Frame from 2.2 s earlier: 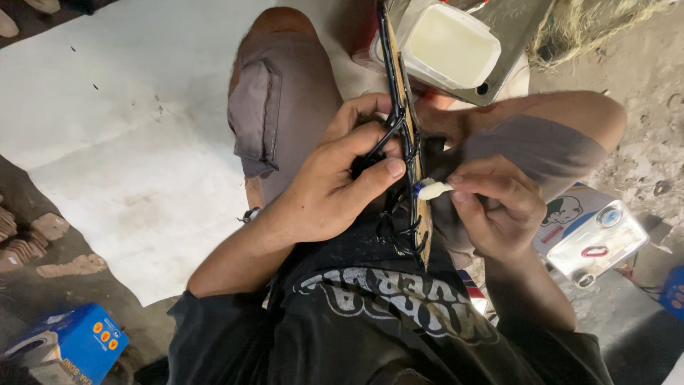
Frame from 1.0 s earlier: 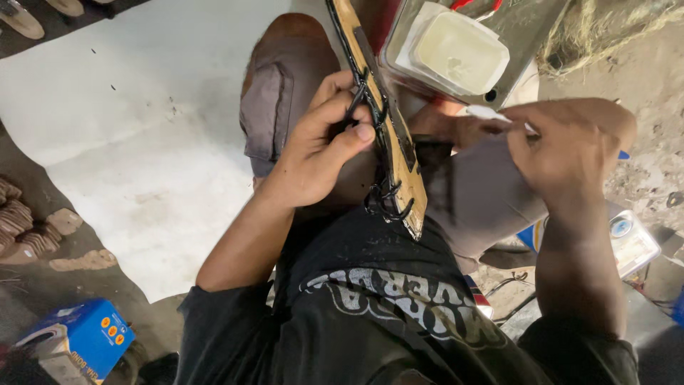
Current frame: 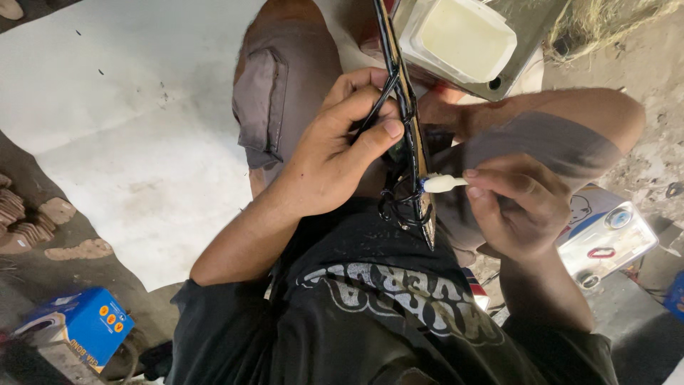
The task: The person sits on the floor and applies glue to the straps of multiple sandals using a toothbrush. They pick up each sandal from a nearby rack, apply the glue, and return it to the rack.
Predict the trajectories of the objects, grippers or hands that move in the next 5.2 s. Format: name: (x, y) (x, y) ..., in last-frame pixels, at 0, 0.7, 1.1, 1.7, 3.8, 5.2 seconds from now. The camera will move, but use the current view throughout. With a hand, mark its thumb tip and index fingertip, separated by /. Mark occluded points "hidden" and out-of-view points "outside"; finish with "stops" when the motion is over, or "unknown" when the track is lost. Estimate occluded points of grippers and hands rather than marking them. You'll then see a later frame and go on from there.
white and blue toothbrush: (462, 181) (463, 204) (513, 101) (491, 149) (414, 204) hidden
black strappy sandal with tan underside: (407, 112) (400, 112) (380, 90) (461, 89) hidden hidden
left hand: (394, 130)/(396, 122) (389, 115)/(389, 119) (364, 113)/(359, 58) (405, 199)/(397, 168) unknown
right hand: (470, 179)/(475, 174) (472, 199)/(475, 203) (510, 131)/(475, 108) (571, 107)/(543, 73) (390, 231)/(406, 221) unknown

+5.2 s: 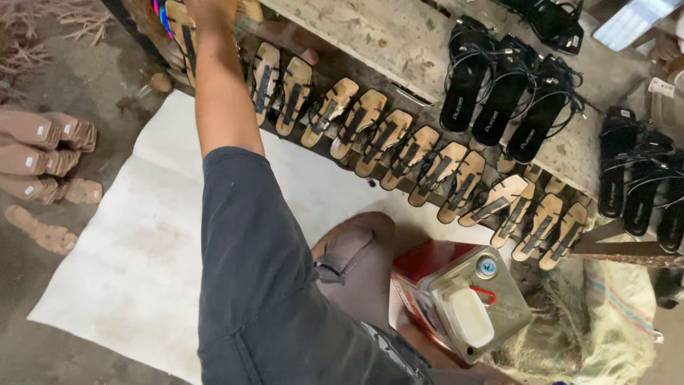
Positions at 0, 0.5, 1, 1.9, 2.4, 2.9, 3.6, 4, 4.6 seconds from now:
white and blue toothbrush: hidden hidden outside (502, 368) (559, 348) (588, 383) (530, 365) (498, 374) (501, 340)
black strappy sandal with tan underside: (466, 78) (466, 78) (466, 78) (462, 69) (564, 293) (639, 314) (522, 295) (488, 315) (502, 309)

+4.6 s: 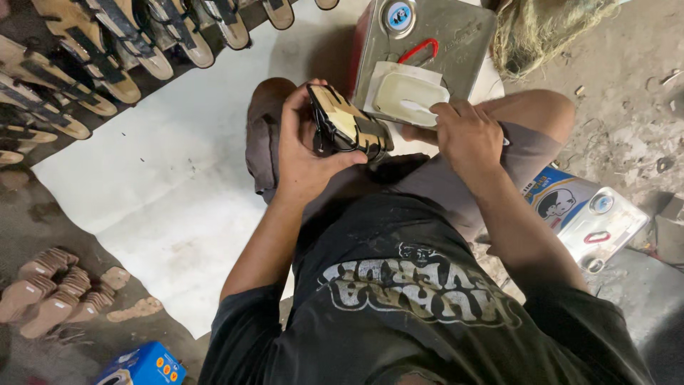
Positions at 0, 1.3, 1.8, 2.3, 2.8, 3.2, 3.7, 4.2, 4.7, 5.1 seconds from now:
white and blue toothbrush: (436, 111) (435, 157) (428, 180) (432, 185) (436, 183) (437, 177) (443, 176) (443, 176) (457, 182) (439, 181)
black strappy sandal with tan underside: (347, 123) (377, 124) (383, 134) (399, 169) (398, 170) (398, 173) (401, 173) (404, 183) (403, 187) (407, 191)
left hand: (364, 160)/(317, 88) (386, 187)/(390, 183) (395, 194)/(383, 180) (405, 220)/(386, 162) (408, 225)/(388, 147) (409, 229)/(386, 140) (410, 234)/(386, 134) (404, 233)/(384, 126) (404, 230)/(385, 123) (384, 231)/(390, 121)
right hand: (440, 119)/(436, 109) (445, 163)/(450, 156) (431, 183)/(432, 174) (439, 183)/(442, 175) (445, 182)/(446, 173) (446, 176)/(450, 168) (453, 172)/(457, 166) (453, 169)/(456, 166) (467, 167)/(469, 167) (447, 177)/(443, 166)

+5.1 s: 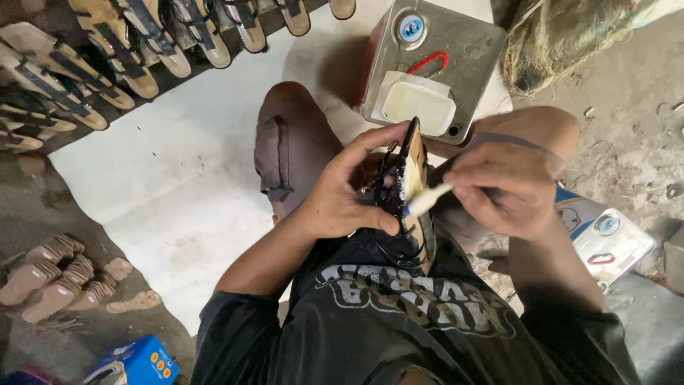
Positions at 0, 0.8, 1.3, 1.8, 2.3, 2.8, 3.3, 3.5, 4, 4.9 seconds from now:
white and blue toothbrush: (447, 187) (452, 117) (469, 153) (452, 176) (452, 172) (454, 182) (458, 183) (459, 174) (447, 201) (472, 163)
black strappy sandal with tan underside: (415, 195) (381, 178) (403, 175) (414, 186) (414, 188) (411, 184) (410, 181) (409, 182) (406, 184) (422, 65)
left hand: (390, 233)/(401, 127) (330, 123)/(388, 131) (390, 178)/(379, 100) (402, 197)/(392, 111) (406, 203)/(392, 115) (398, 193)/(385, 104) (399, 186)/(384, 99) (401, 187)/(385, 97) (380, 176)/(375, 96) (317, 79)/(343, 76)
right hand: (455, 184)/(451, 173) (446, 118)/(443, 113) (472, 156)/(476, 148) (461, 174)/(466, 166) (462, 170)/(468, 163) (459, 178)/(466, 171) (468, 178)/(470, 174) (469, 169)/(476, 166) (452, 199)/(455, 190) (432, 177)/(430, 149)

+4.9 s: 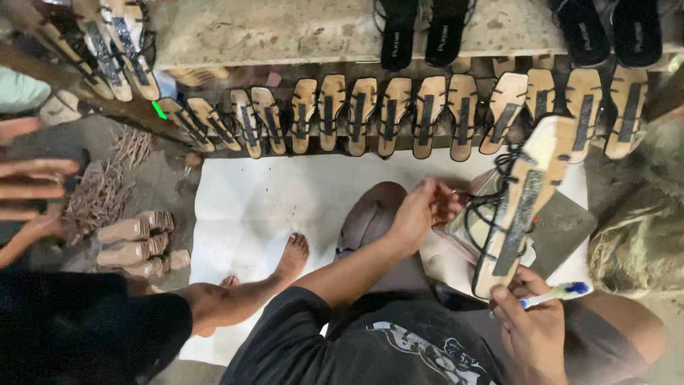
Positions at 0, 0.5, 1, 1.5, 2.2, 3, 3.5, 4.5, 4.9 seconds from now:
white and blue toothbrush: (542, 298) (537, 235) (512, 235) (497, 235) (511, 219) (524, 228) (511, 226) (435, 223) (468, 228)
black strappy sandal with tan underside: (520, 206) (498, 146) (465, 159) (449, 168) (473, 139) (504, 153) (474, 156) (394, 157) (423, 162)
left hand: (437, 184)/(454, 189) (288, 164)/(275, 162) (348, 203)/(339, 198) (368, 204)/(373, 208) (349, 181)/(351, 175) (437, 192)/(450, 188) (407, 199)/(419, 198) (385, 197)/(417, 184) (396, 198)/(432, 178)
right hand: (500, 295)/(505, 271) (492, 232)/(503, 220) (475, 239)/(482, 221) (463, 240)/(472, 221) (473, 226)/(472, 203) (489, 232)/(489, 209) (477, 233)/(471, 212) (408, 236)/(399, 213) (440, 236)/(433, 216)

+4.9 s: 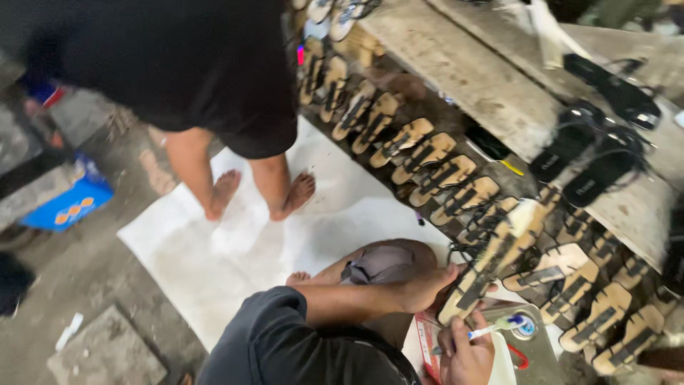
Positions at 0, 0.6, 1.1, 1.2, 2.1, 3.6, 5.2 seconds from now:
white and blue toothbrush: (483, 332) (493, 346) (514, 384) outside (507, 377) outside (519, 348)
black strappy sandal with tan underside: (492, 260) (498, 282) (485, 283) (487, 286) (489, 296) (512, 313) (362, 86)
left hand: (453, 266)/(486, 276) (476, 265)/(505, 285) (473, 258)/(491, 284) (477, 261)/(495, 288) (476, 267)/(495, 296) (498, 292)/(516, 324) (372, 82)/(350, 66)
right hand: (457, 319)/(460, 301) (461, 337)/(465, 319) outside/(516, 379) outside (504, 383)/(512, 377) outside (512, 323)/(498, 330)

